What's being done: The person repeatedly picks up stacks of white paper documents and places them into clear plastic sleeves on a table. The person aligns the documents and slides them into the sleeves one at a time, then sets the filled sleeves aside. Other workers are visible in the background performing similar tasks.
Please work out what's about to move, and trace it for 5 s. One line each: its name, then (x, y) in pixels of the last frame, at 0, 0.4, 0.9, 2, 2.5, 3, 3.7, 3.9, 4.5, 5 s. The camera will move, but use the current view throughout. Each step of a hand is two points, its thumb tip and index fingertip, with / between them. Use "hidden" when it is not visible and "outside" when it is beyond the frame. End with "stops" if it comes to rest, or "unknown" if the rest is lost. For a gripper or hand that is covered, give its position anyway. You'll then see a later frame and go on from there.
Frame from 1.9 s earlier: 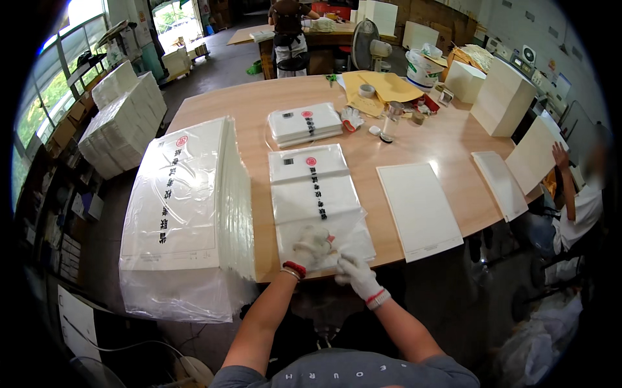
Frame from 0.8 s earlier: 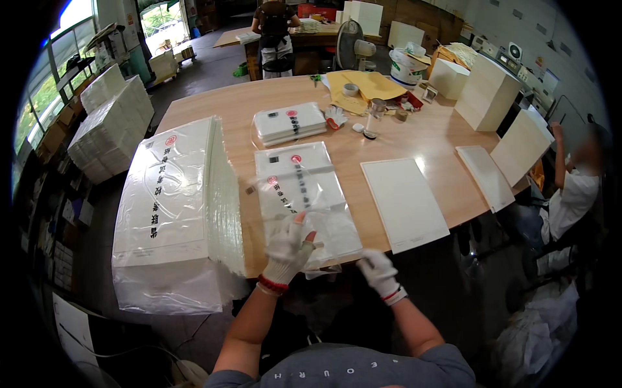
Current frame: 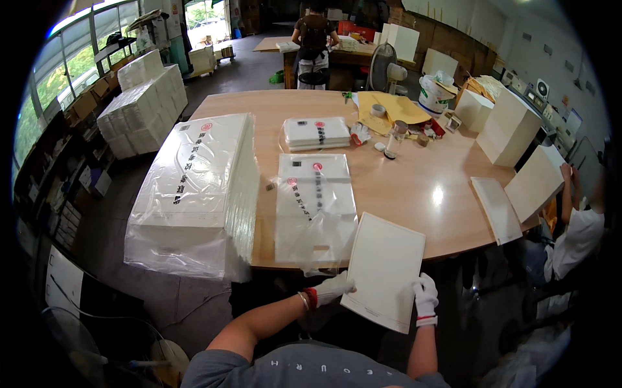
clear printed plastic sleeve: (307, 225) (308, 218) (306, 211) (329, 242) (318, 283) (321, 277) (194, 172) stops
white paper document: (385, 272) (387, 259) (360, 259) (321, 278) (317, 282) (320, 274) (194, 166) stops
left hand: (355, 288)/(355, 282) (364, 302)/(369, 278) (329, 204)/(335, 197) (285, 279)/(280, 269) (274, 342)/(271, 340) (300, 323)/(302, 323) (136, 247)/(136, 247) (209, 296)/(210, 294) (313, 261)/(316, 255) (315, 253)/(312, 244)
right hand: (407, 288)/(403, 286) (376, 279)/(378, 271) (377, 294)/(379, 282) (357, 291)/(372, 266) (349, 347)/(347, 339) (354, 325)/(350, 319) (222, 252)/(215, 251) (273, 280)/(269, 284) (445, 289)/(442, 291) (472, 270)/(471, 270)

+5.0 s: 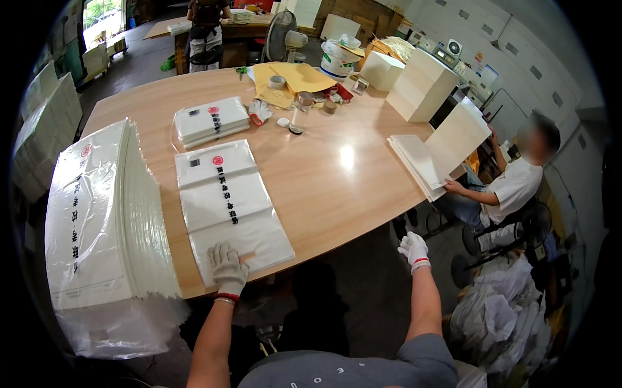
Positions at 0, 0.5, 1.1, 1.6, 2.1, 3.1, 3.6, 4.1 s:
pile of white paper documents: (417, 166) (417, 166) (417, 166) (357, 191) (350, 198) (336, 200) stops
clear printed plastic sleeve: (229, 209) (229, 209) (229, 209) (229, 209) (229, 209) (230, 208) (231, 222) (235, 243)
white paper document: hidden hidden hidden (356, 185) (350, 192) (341, 194) stops
left hand: (241, 261)/(234, 252) (243, 262)/(235, 259) (245, 265)/(237, 260) (242, 264)/(235, 260) (243, 266)/(235, 262) (236, 236)/(233, 240) (216, 229)/(220, 225) (257, 254)/(247, 225)
right hand: (411, 232)/(409, 232) (401, 217)/(398, 218) (380, 200)/(376, 204) (384, 177)/(396, 170) (379, 190)/(392, 189) (323, 237)/(320, 227) (282, 256)/(287, 249) (260, 280)/(253, 268)

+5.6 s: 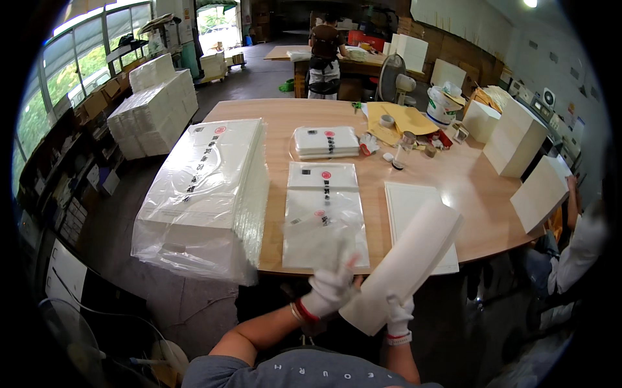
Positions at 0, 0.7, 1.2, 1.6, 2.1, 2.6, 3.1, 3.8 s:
clear printed plastic sleeve: (321, 242) (346, 226) (332, 240) (328, 279) (321, 286) (250, 188) (204, 178) (204, 178)
white paper document: (403, 267) (353, 269) (326, 287) (326, 290) (321, 280) (250, 180) (205, 173) (205, 173)
clear printed plastic sleeve: (324, 194) (324, 194) (324, 194) (324, 194) (324, 194) (324, 194) (324, 194) (327, 208)
left hand: (357, 277)/(358, 252) (364, 274)/(371, 261) (293, 260)/(288, 251) (284, 324)/(280, 315) (270, 338)/(275, 340) (180, 271)/(189, 270) (189, 274)/(194, 271) (333, 239)/(328, 241)
right hand: (391, 293)/(395, 283) (361, 289)/(375, 276) (361, 264)/(372, 247) (361, 333)/(374, 308) (369, 359)/(366, 349) (297, 255)/(284, 246) (266, 283)/(258, 280) (338, 282)/(335, 277)

